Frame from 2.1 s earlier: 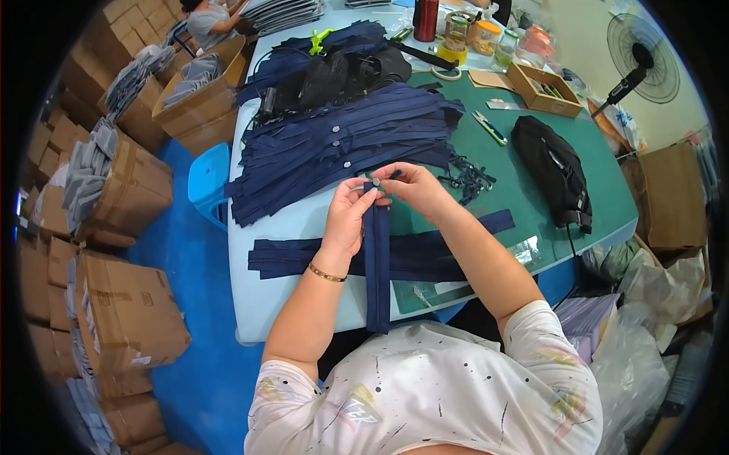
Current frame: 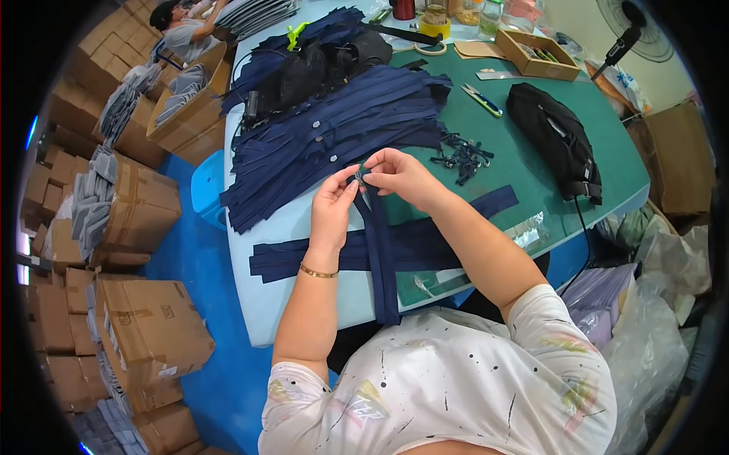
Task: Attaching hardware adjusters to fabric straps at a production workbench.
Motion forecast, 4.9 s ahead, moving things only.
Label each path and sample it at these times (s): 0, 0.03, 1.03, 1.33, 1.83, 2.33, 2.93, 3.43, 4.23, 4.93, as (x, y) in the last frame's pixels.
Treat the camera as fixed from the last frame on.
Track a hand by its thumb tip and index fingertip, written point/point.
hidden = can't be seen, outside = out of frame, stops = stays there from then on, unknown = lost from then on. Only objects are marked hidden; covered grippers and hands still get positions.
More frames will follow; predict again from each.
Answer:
navy zipper strap: (382, 253) (382, 252) (377, 249) (375, 256) (374, 258) (371, 259) (366, 252) (366, 236) (438, 224) (431, 199)
left hand: (356, 182)/(357, 165) (356, 182)/(357, 166) (363, 183)/(374, 184) (364, 190)/(374, 192) (367, 192)/(375, 195) (365, 195)/(373, 198) (368, 190)/(376, 193) (374, 188)/(373, 195) (427, 234)/(423, 220) (433, 207)/(426, 197)
right hand: (367, 175)/(366, 171) (368, 176)/(367, 171) (372, 178)/(361, 168) (367, 182)/(365, 176) (368, 184)/(369, 186) (367, 189)/(370, 187) (370, 178)/(372, 180) (381, 144)/(383, 148) (468, 214)/(470, 202) (455, 184)/(453, 170)

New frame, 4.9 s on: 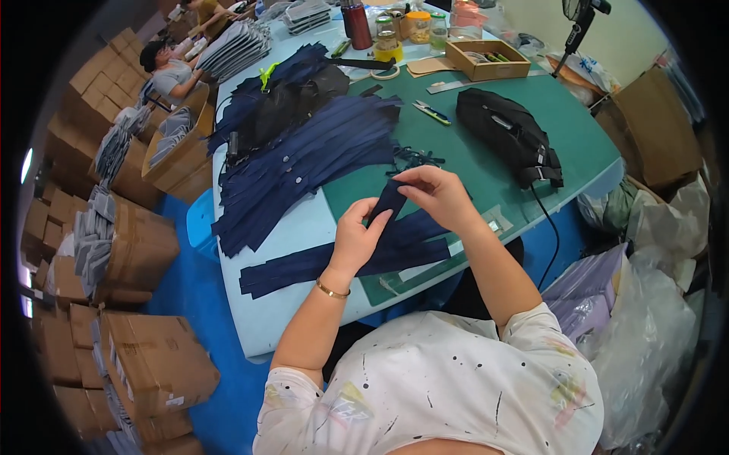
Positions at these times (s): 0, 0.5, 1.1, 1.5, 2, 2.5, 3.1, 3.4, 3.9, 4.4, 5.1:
navy zipper strap: (385, 207) (395, 236) (367, 222) (376, 229) (378, 231) (375, 230) (374, 232) (374, 234) (372, 235) (369, 236) (352, 221)
metal zipper slider: hidden hidden hidden hidden (413, 148) (369, 191) (375, 185) (371, 190) (372, 193) (371, 195) (334, 185)
left hand: (389, 214)/(383, 207) (384, 233)/(390, 225) (351, 193)/(354, 188) (362, 198)/(366, 194) (361, 198)/(366, 195) (363, 198)/(368, 195) (366, 201)/(369, 197) (368, 203)/(371, 199) (367, 203)/(370, 198) (366, 203)/(368, 199) (332, 195)/(331, 190)
right hand: (403, 191)/(400, 179) (396, 215)/(389, 215) (403, 173)/(406, 167) (408, 167)/(404, 162) (412, 155)/(411, 153) (379, 191)/(380, 186) (379, 179)/(371, 182) (375, 184)/(368, 188) (373, 185)/(369, 188) (373, 190)/(371, 191) (357, 197)/(358, 193)

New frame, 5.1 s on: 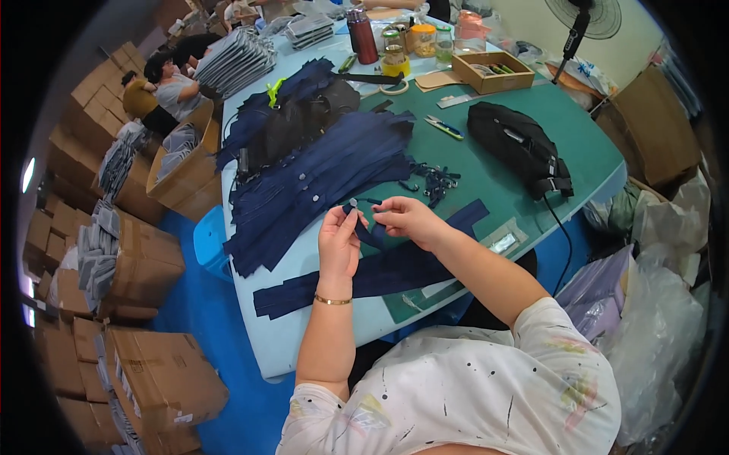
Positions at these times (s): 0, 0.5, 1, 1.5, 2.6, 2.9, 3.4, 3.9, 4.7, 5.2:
navy zipper strap: (371, 239) (376, 237) (386, 244) (391, 245) (389, 240) (387, 239) (389, 244) (392, 245) stops
metal zipper slider: (353, 202) (350, 204) (359, 206) (368, 210) (366, 209) (363, 206) (367, 211) (369, 213) stops
left hand: (351, 212)/(350, 207) (348, 210)/(348, 193) (356, 215)/(356, 197) (364, 219)/(365, 203) (363, 215)/(362, 202) (359, 216)/(358, 212) (363, 219)/(362, 216) (366, 221)/(364, 217) (371, 220)/(372, 220) (372, 223)/(374, 222)
right hand: (376, 214)/(375, 210) (370, 215)/(362, 204) (373, 213)/(368, 205) (377, 215)/(380, 202) (374, 212)/(367, 200) (372, 211)/(360, 198) (373, 215)/(365, 209) (377, 217)/(368, 210) stops

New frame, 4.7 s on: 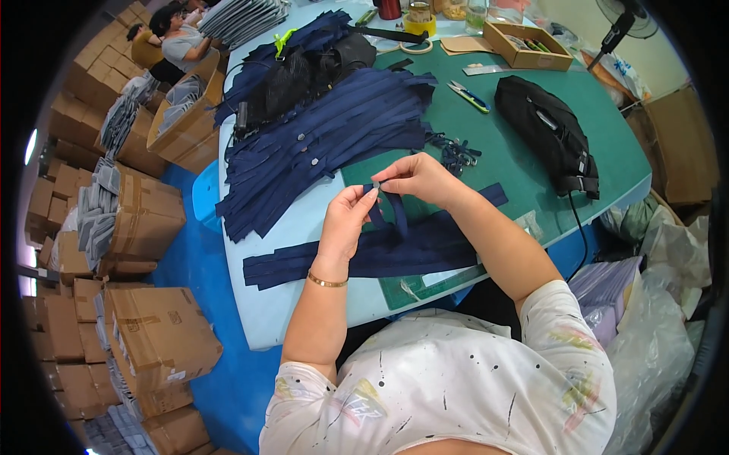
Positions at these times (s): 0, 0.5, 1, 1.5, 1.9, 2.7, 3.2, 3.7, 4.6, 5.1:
metal zipper slider: (376, 184) (376, 187) (377, 187) (375, 181) (375, 184) (379, 187) (381, 191) (386, 196) (381, 192) (375, 189)
left hand: (374, 192)/(376, 192) (375, 196)/(378, 194) (376, 195)/(378, 194) (377, 194)/(388, 197) (378, 194)/(387, 202) (386, 197)/(393, 205) (387, 200)/(390, 213) (391, 206)/(388, 219) (383, 202)/(392, 198) (378, 199)/(387, 200)
right hand: (384, 186)/(378, 182) (384, 191)/(376, 183) (386, 189)/(376, 182) (383, 183)/(374, 176) (384, 187)/(373, 178) (388, 191)/(379, 181) (389, 193)/(382, 185) (392, 198)/(391, 192) (390, 195)/(384, 187) (385, 189)/(382, 182)

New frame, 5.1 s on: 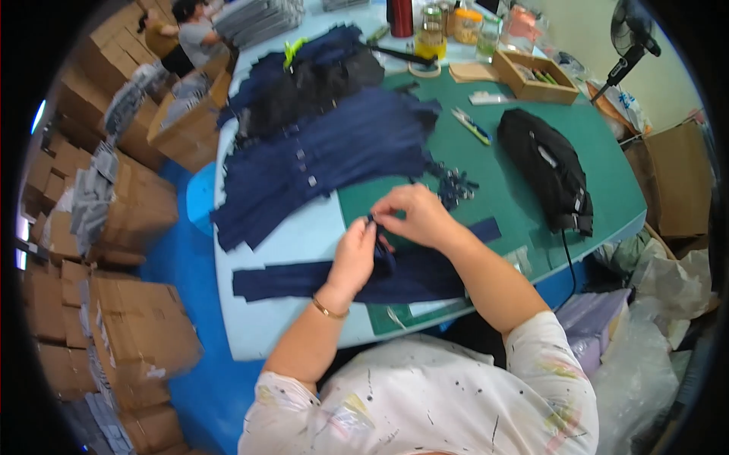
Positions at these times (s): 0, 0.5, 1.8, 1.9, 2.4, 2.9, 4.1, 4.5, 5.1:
navy zipper strap: (384, 259) (392, 261) (391, 260) (391, 259) (384, 249) (372, 231) (381, 225) (381, 226) (389, 230)

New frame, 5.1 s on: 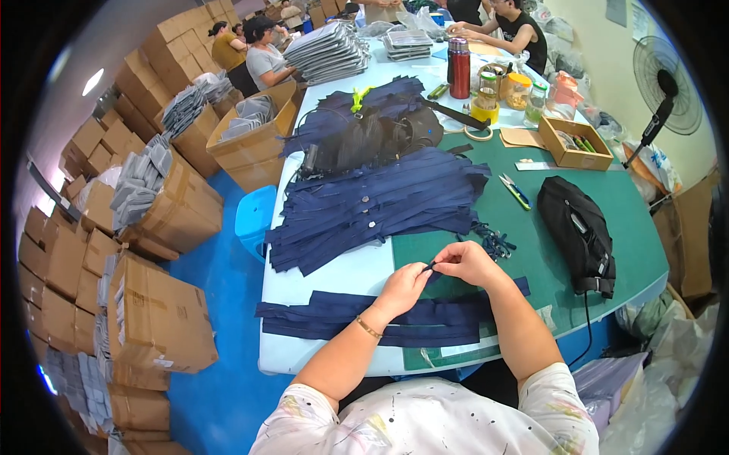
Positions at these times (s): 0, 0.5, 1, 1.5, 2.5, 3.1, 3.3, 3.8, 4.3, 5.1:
navy zipper strap: (432, 276) (430, 278) (422, 266) (419, 270) (422, 277) (420, 278) (420, 280) (419, 279) (415, 279) (413, 260)
left hand: (428, 273)/(428, 271) (427, 273)/(428, 270) (425, 265)/(424, 271) (420, 264)/(424, 272) (422, 268)/(425, 272) (420, 270)/(424, 275) (420, 270)/(423, 276) (421, 270)/(426, 278) (419, 267)/(426, 274) (411, 268)/(401, 275)
right hand: (437, 268)/(437, 264) (436, 270)/(435, 266) (430, 264)/(429, 252) (427, 262)/(425, 253) (428, 264)/(426, 261) (429, 265)/(429, 260) (430, 267)/(430, 261) (427, 268)/(429, 263) (440, 249)/(433, 237) (460, 221)/(467, 215)

